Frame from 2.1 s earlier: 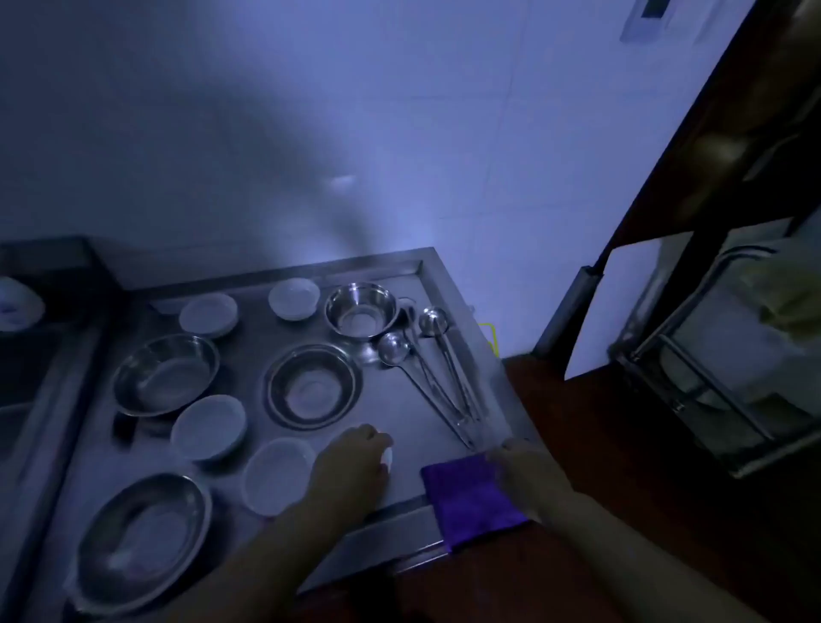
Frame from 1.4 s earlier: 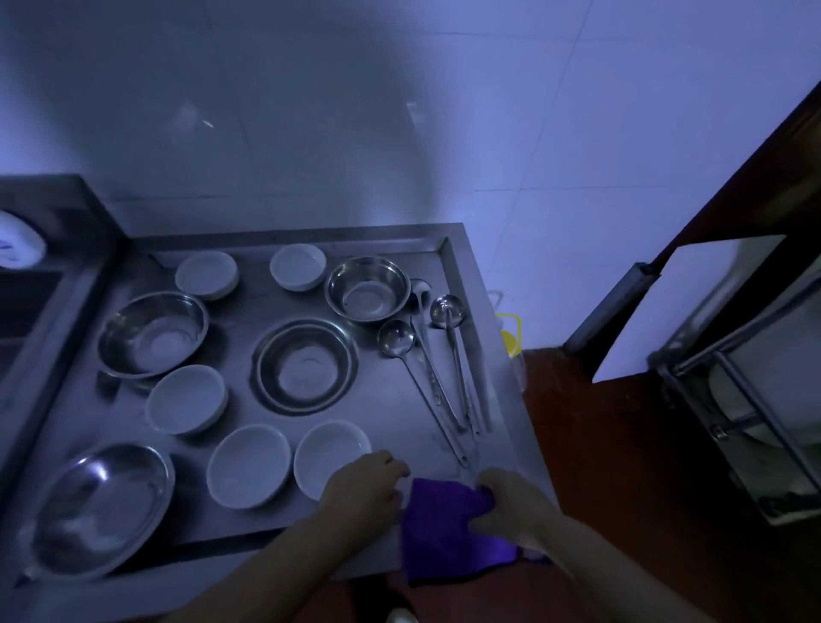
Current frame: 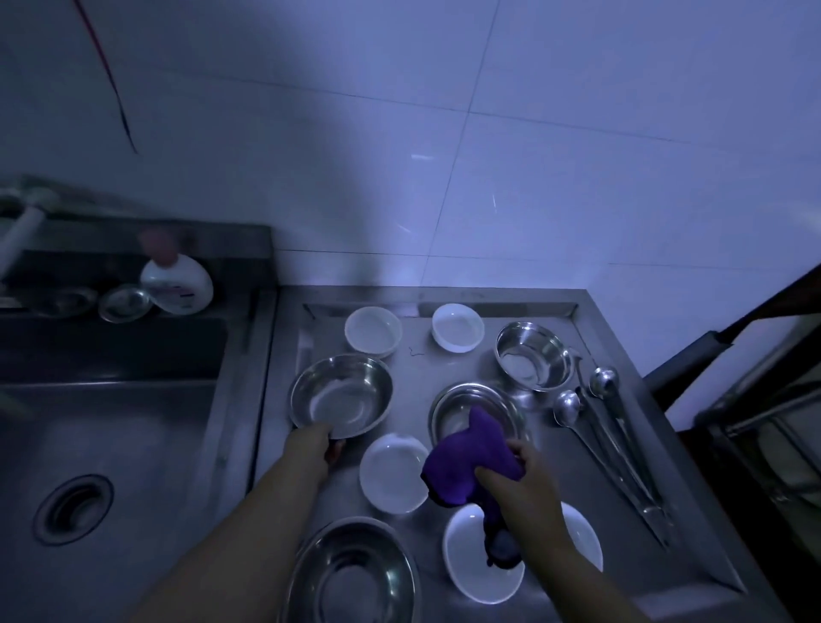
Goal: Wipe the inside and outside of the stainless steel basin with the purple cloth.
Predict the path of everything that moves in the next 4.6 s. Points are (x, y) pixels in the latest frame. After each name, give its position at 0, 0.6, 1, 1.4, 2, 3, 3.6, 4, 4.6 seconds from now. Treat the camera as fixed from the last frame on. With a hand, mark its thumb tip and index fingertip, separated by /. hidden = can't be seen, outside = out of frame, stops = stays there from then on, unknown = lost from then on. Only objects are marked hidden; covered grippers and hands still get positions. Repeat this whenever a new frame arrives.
purple cloth: (473, 470) (482, 452) (532, 321) (485, 380) (501, 340) (553, 415) (544, 418) (558, 405) (562, 331)
stainless steel basin: (341, 397) (356, 346) (392, 305) (426, 285) (438, 261) (489, 297) (477, 275) (467, 295) (459, 328)
left hand: (333, 432)/(331, 422) (301, 382)/(290, 338) (361, 366)/(333, 299) (394, 344)/(425, 311) (397, 316)/(411, 265) (436, 386)/(521, 364) (452, 414)/(470, 338) (478, 388)/(443, 281) (455, 479)/(462, 355)
right hand: (479, 478)/(490, 452) (485, 458)/(495, 429) (511, 359)/(539, 311) (451, 503)/(401, 387) (433, 475)/(429, 353) (497, 463)/(491, 434) (462, 472)/(459, 430) (521, 426)/(509, 420) (554, 433)/(517, 351)

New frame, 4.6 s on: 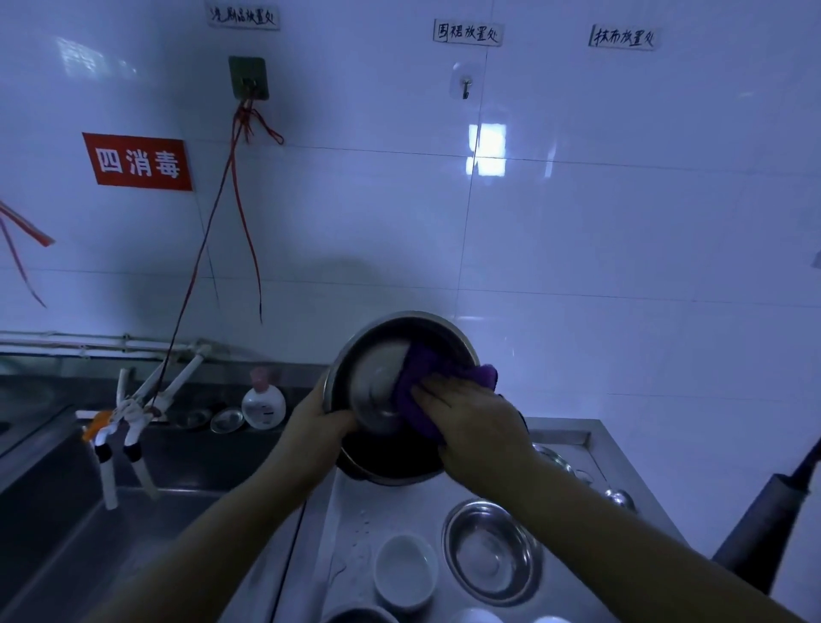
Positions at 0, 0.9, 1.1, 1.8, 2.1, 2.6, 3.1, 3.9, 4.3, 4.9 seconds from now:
purple cloth: (434, 387) (409, 394) (430, 378) (439, 446) (459, 429) (488, 399) (433, 400) (453, 416) (431, 393) (424, 383)
stainless steel basin: (403, 397) (420, 426) (406, 406) (399, 426) (416, 401) (385, 409) (426, 397) (414, 399) (411, 384) (417, 419)
left hand: (365, 427)/(375, 386) (367, 427)/(390, 398) (356, 408)/(383, 366) (351, 408)/(365, 397) (365, 406)/(341, 353) (372, 423)/(379, 438) (355, 379)/(413, 396) (358, 382)/(388, 383) (343, 370)/(388, 373) (363, 374)/(394, 385)
right hand: (445, 448)/(419, 399) (410, 442)/(385, 406) (431, 427)/(414, 381) (439, 453)/(433, 462) (439, 445)/(446, 449) (465, 403)/(480, 379) (386, 448)/(380, 407) (451, 383)/(475, 342) (389, 445)/(385, 393) (396, 409)/(384, 369)

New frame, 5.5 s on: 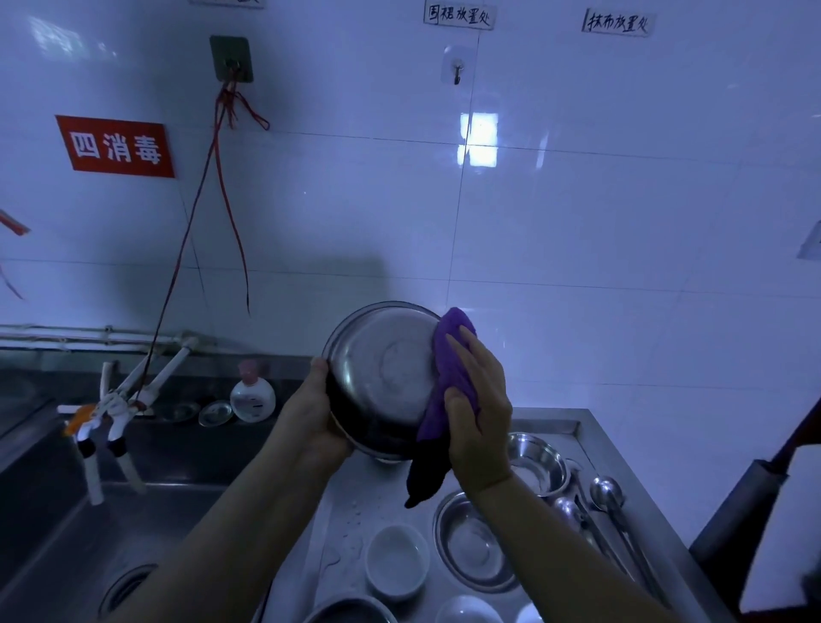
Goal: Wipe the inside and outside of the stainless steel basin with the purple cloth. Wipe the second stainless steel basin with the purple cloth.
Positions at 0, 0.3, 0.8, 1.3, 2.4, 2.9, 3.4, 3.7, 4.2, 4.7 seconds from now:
purple cloth: (445, 393) (431, 407) (418, 416) (463, 416) (416, 491) (411, 511) (411, 524) (415, 529) (428, 534) (453, 563)
stainless steel basin: (390, 380) (397, 384) (404, 393) (396, 408) (281, 399) (277, 441) (274, 473) (276, 476) (277, 474) (279, 482)
left hand: (328, 354)/(372, 361) (351, 373)/(394, 373) (347, 382)/(389, 389) (344, 391)/(377, 390) (270, 399)/(273, 394) unknown
right hand: (455, 383)/(451, 338) (412, 424)/(424, 372) (415, 459)/(382, 441) (462, 407)/(450, 360) (405, 464)/(405, 427) (403, 484)/(406, 454) (407, 497)/(414, 469) (409, 501)/(417, 473) (424, 507)/(433, 477) (451, 533)/(457, 499)

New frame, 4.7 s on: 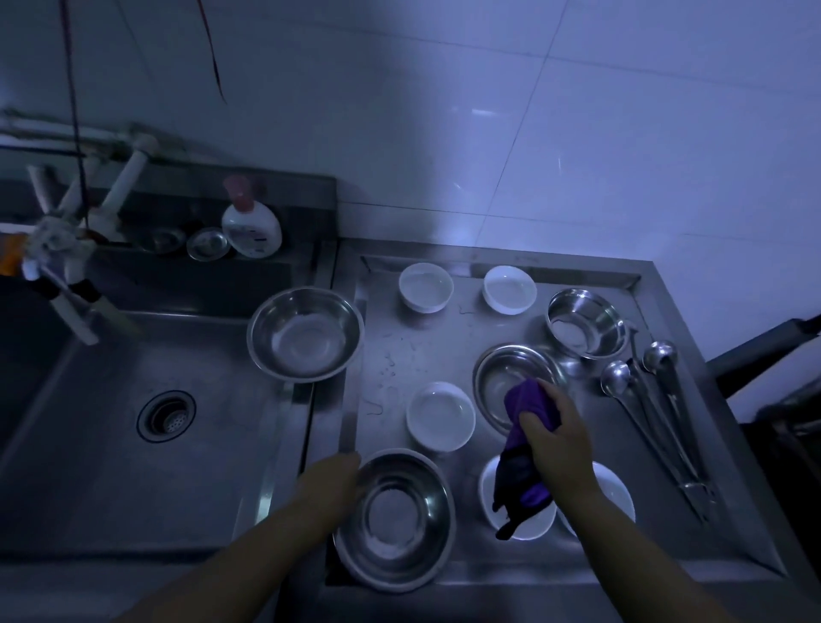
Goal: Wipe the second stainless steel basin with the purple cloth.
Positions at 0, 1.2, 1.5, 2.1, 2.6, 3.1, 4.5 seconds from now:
purple cloth: (525, 447) (590, 477) (624, 439) (473, 463) (542, 405) (550, 456) (586, 462)
stainless steel basin: (394, 519) (479, 444) (495, 437) (510, 395) (556, 436) (539, 427) (604, 504)
left hand: (370, 480)/(356, 481) (382, 461)/(381, 479) (396, 440)/(422, 438) (399, 398)/(431, 385) (439, 432)/(442, 404) (418, 408)/(435, 391) (457, 401)/(575, 403)
right hand: (524, 417)/(533, 381) (567, 443)/(588, 395) (606, 411)/(677, 355) (398, 545)/(407, 423) (527, 442)/(507, 419) (542, 481)/(517, 460) (586, 499)/(539, 461)

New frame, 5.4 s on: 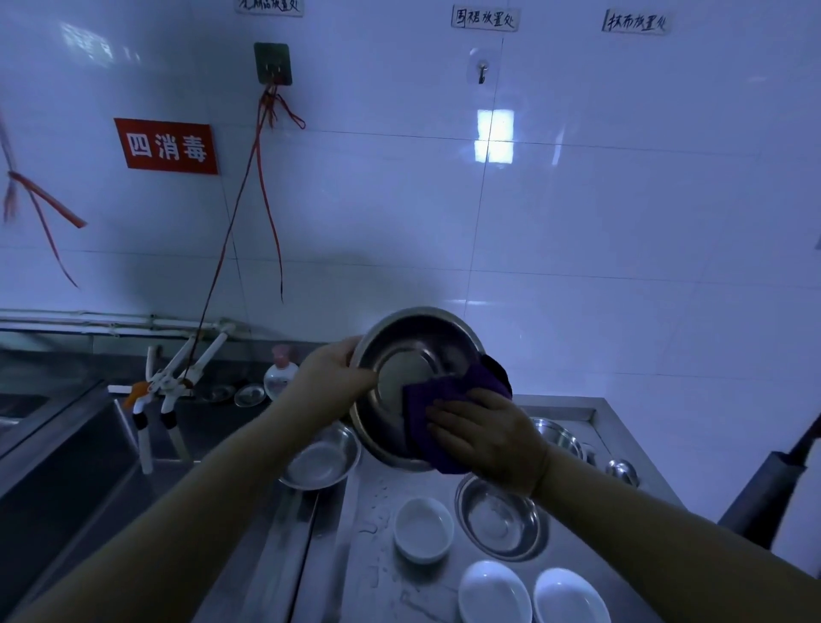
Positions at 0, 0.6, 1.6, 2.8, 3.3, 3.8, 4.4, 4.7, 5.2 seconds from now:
purple cloth: (449, 411) (444, 442) (436, 393) (424, 405) (425, 444) (456, 421) (446, 399) (436, 395) (453, 423)
stainless steel basin: (418, 388) (425, 418) (406, 410) (392, 403) (391, 423) (404, 404) (422, 416) (433, 405) (411, 399)
left hand: (373, 382)/(391, 356) (371, 418)/(398, 396) (355, 415)/(378, 387) (342, 403)/(369, 378) (341, 414)/(366, 392) (399, 448)/(402, 415) (379, 393)/(399, 405) (369, 379)/(415, 395) (366, 372)/(389, 384)
right hand: (441, 428)/(434, 428) (444, 458)/(431, 455) (450, 431)/(405, 391) (428, 436)/(398, 391) (424, 462)/(414, 465) (444, 446)/(435, 430) (415, 419)/(431, 369) (387, 446)/(388, 411) (456, 376)/(455, 344)

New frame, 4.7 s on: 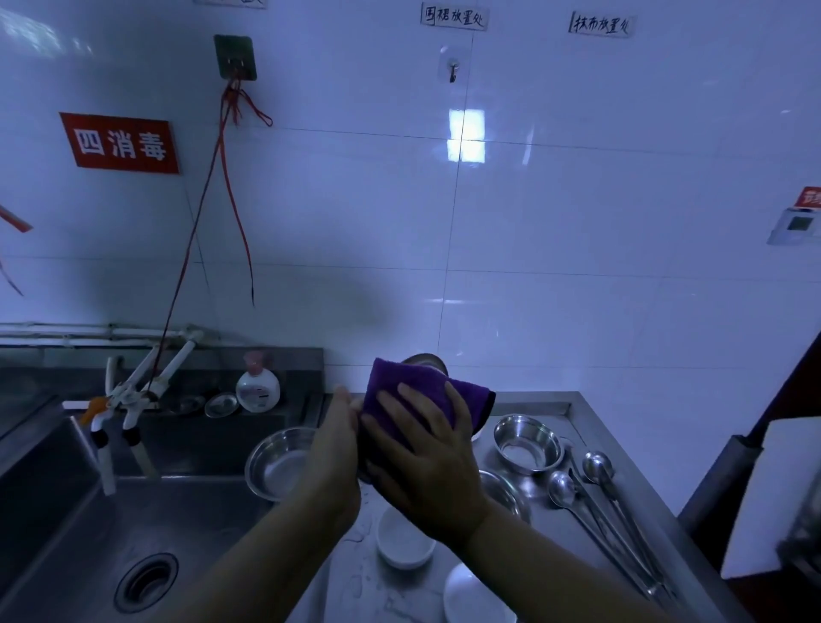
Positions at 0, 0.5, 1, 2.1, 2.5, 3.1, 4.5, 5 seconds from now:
purple cloth: (416, 401) (434, 429) (433, 426) (420, 385) (453, 413) (417, 406) (434, 486) (418, 507)
stainless steel basin: (413, 411) (390, 406) (385, 397) (404, 429) (398, 404) (408, 404) (322, 477) hidden
left hand: (346, 387)/(393, 402) (342, 379)/(367, 390) (328, 381)/(366, 388) (358, 371)/(382, 397) (346, 355)/(372, 380) (365, 389)/(408, 398) (306, 462)/(311, 463) unknown
right hand: (366, 456)/(366, 419) (435, 381)/(433, 348) (431, 387)/(444, 342) (405, 401)/(388, 368) (464, 369)/(443, 336) (392, 449)/(377, 412) (426, 443)/(415, 440) (419, 463)/(409, 456)

